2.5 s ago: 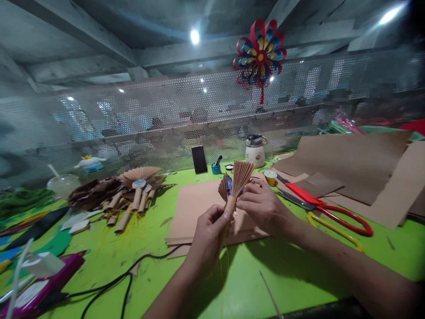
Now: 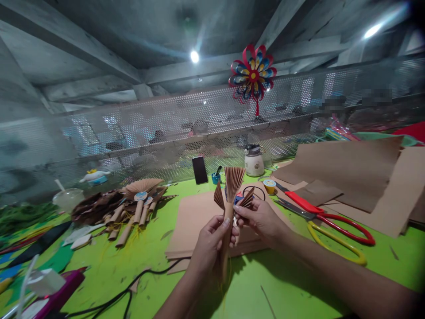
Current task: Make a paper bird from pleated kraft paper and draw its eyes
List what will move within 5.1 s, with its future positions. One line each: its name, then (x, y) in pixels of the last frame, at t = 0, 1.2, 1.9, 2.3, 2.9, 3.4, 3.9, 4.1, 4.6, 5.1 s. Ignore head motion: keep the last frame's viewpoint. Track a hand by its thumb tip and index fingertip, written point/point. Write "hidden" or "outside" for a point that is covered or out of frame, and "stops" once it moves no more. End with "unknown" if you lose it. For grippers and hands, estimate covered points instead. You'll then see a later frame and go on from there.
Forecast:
right hand: (235, 208)/(237, 211) (236, 215)/(231, 220) (236, 217)/(235, 224) (235, 218)/(234, 225) (236, 215)/(230, 219) (233, 211)/(232, 215) (232, 210)/(234, 216) (236, 206)/(235, 206) (234, 209)/(237, 210) (233, 213)/(234, 208)

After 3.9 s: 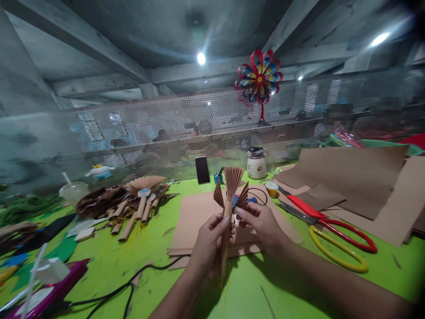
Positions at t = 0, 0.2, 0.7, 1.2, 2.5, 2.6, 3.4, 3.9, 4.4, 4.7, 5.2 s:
right hand: (235, 209)/(237, 216) (239, 206)/(237, 206) (237, 209)/(240, 210) (236, 212)/(238, 208) (235, 211)/(241, 218) (234, 211)/(241, 219) (248, 202)/(244, 185) (241, 210)/(240, 210) (235, 216)/(228, 220) (236, 222)/(232, 229) (238, 224)/(237, 227)

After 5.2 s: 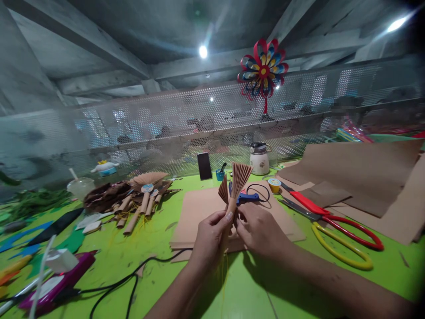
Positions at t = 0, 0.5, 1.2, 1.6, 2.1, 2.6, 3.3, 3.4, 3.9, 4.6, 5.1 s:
pleated kraft paper bird: (232, 205) (233, 207) (225, 205) (216, 200) (210, 199) (206, 197) (215, 200) (215, 200) (216, 201) stops
blue hot glue gun: (242, 197) (242, 197) (242, 197) (242, 197) hidden hidden (235, 202) (234, 201) (232, 200) (234, 202) (236, 202)
left hand: (232, 215)/(235, 214) (235, 217)/(238, 214) (227, 212)/(228, 215) (219, 207)/(219, 210) (213, 204)/(217, 210) (210, 201)/(211, 207) (219, 205)/(218, 209) (219, 206)/(217, 208) (220, 206)/(219, 212) (220, 207)/(221, 215) (222, 207)/(222, 215)
right hand: (238, 220)/(237, 222) (238, 224)/(236, 224) (241, 211)/(248, 216) (256, 188)/(257, 196) unknown

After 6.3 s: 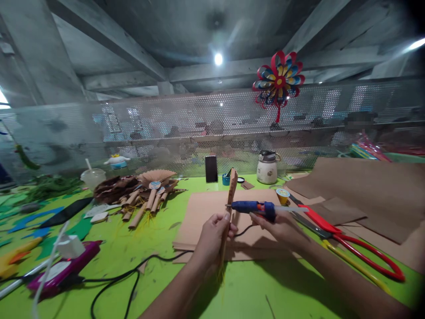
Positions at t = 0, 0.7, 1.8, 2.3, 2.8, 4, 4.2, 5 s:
pleated kraft paper bird: (229, 206) (229, 209) (225, 204) (220, 202) (214, 201) (237, 207) stops
blue hot glue gun: (256, 208) (258, 205) (271, 193) (266, 196) (257, 204) (238, 200) stops
left hand: (233, 213)/(231, 222) (233, 217)/(230, 222) (228, 215)/(229, 219) (222, 212)/(224, 215) (217, 208)/(218, 209) (241, 218)/(237, 220) stops
right hand: (253, 215)/(254, 223) (254, 209)/(257, 224) (265, 196)/(265, 203) (262, 201)/(262, 206) (258, 216)/(258, 210) (240, 208)/(243, 201) (242, 207)/(246, 197) (244, 208)/(246, 206)

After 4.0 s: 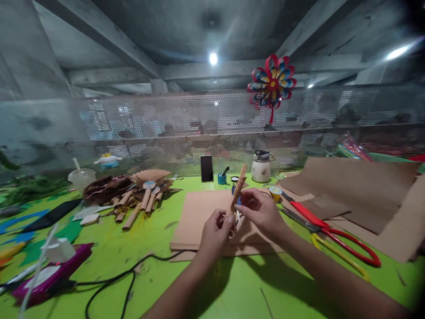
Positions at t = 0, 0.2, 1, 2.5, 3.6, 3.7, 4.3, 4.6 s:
right hand: (237, 206)/(239, 199) (238, 204)/(242, 195) (240, 206)/(242, 203) (237, 219)/(230, 210) (231, 210)/(231, 213) (232, 209)/(231, 213) (236, 210)/(235, 199) (235, 212)/(236, 203)

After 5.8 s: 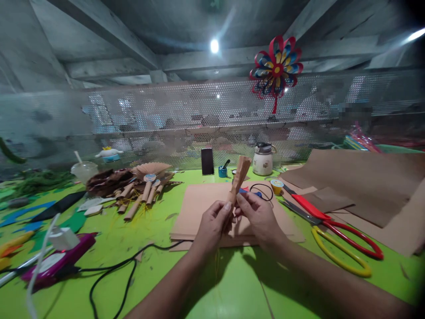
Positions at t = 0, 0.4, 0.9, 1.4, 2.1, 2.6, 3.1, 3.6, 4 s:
pleated kraft paper bird: (232, 196) (230, 198) (231, 199) (232, 200) (225, 198) (228, 197) (241, 203) (246, 199) (240, 199)
left hand: (233, 204)/(234, 213) (227, 203)/(234, 211) (228, 205)/(235, 212) (229, 205)/(236, 212) (220, 209)/(233, 207) (226, 208)/(234, 204) (234, 215)/(243, 211) (242, 223)/(247, 213) (243, 213)/(244, 216)
right hand: (237, 197)/(235, 203) (234, 200)/(231, 200) (236, 203)/(232, 206) (236, 204)/(233, 206) (239, 198)/(236, 196) (243, 193)/(244, 203) (243, 193)/(243, 202) (247, 187)/(248, 194) (252, 180)/(251, 190)

